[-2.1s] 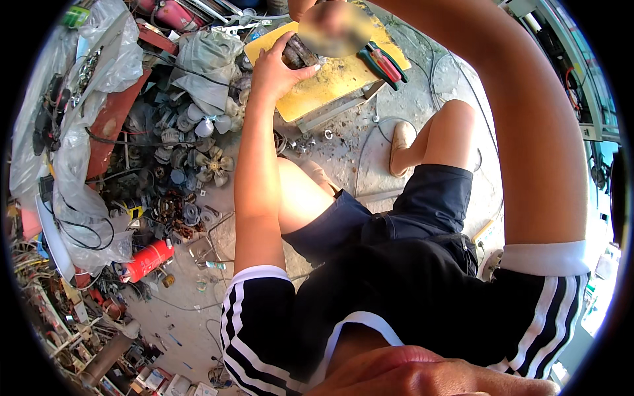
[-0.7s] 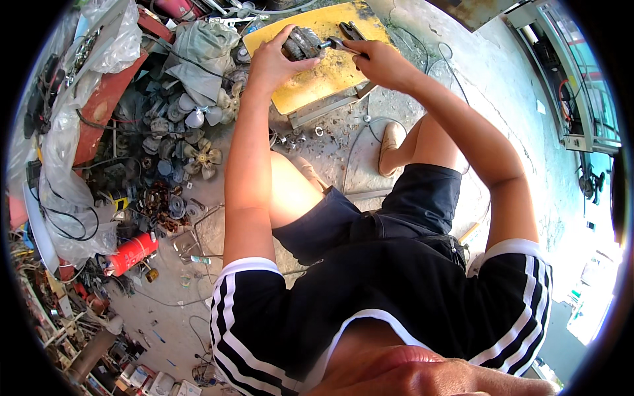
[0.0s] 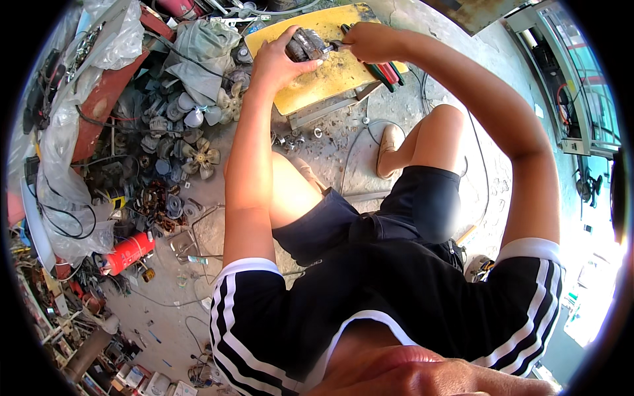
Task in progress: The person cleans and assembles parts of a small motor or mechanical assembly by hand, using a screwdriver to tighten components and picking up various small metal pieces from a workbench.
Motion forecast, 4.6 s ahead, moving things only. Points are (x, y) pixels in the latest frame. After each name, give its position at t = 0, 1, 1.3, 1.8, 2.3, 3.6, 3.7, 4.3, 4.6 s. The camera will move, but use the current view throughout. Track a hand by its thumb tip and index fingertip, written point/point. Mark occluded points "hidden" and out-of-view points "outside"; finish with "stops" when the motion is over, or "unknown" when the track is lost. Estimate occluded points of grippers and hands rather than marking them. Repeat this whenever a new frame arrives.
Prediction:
small gray metal motor: (307, 46) (303, 46) (304, 46) (303, 47) (301, 47) (302, 45) (302, 41) (320, 27) (322, 37)
ratchet wrench with dark handle: (340, 45) (335, 46) (342, 61) (353, 65) (340, 51) (351, 75) (351, 66) (349, 20) (348, 27)
left hand: (318, 65)/(294, 29) (315, 66)/(291, 28) (315, 65)/(293, 28) (314, 66)/(293, 28) (314, 66)/(291, 27) (317, 63)/(286, 32) (317, 56)/(287, 28) (316, 21)/(307, 15) (320, 28)/(309, 26)
right hand: (353, 49)/(359, 58) (360, 64)/(345, 52) (346, 80)/(342, 58) (357, 73)/(354, 57) (341, 55)/(355, 61) (349, 72)/(343, 60) (349, 66)/(342, 54) (346, 26)/outside (346, 16)/outside

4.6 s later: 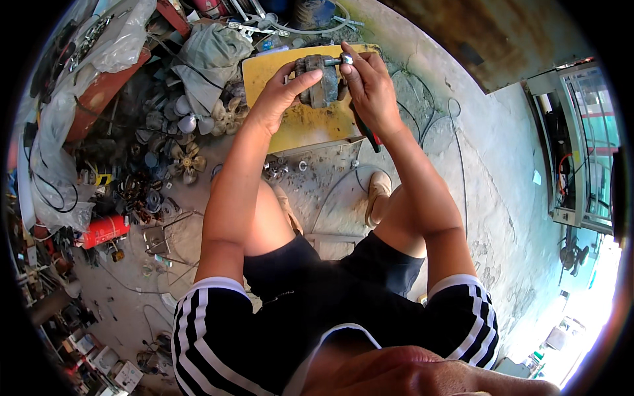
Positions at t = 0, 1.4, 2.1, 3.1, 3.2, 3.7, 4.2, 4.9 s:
small gray metal motor: (319, 81) (308, 81) (291, 70) (298, 70) (297, 69) (291, 78) (294, 80) (296, 82)
ratchet wrench with dark handle: (344, 79) (359, 85) (347, 95) (342, 100) stops
red-handled screwdriver: (373, 136) (373, 136) (373, 136) (381, 76) (382, 71) (379, 77) (368, 85) (363, 91)
left hand: (315, 73)/(311, 64) (308, 71)/(307, 65) (287, 60)/(283, 59) (296, 69)/(287, 62) (312, 82)/(283, 51) (300, 101)/(280, 59) (297, 103)/(283, 57) (292, 101)/(284, 59)
right hand: (345, 65)/(346, 42) (347, 73)/(338, 52) (349, 97)/(334, 83) (385, 81)/(389, 90) (390, 69)/(385, 74) (405, 62)/(395, 70) (395, 69)/(382, 78) (387, 80)/(380, 88)

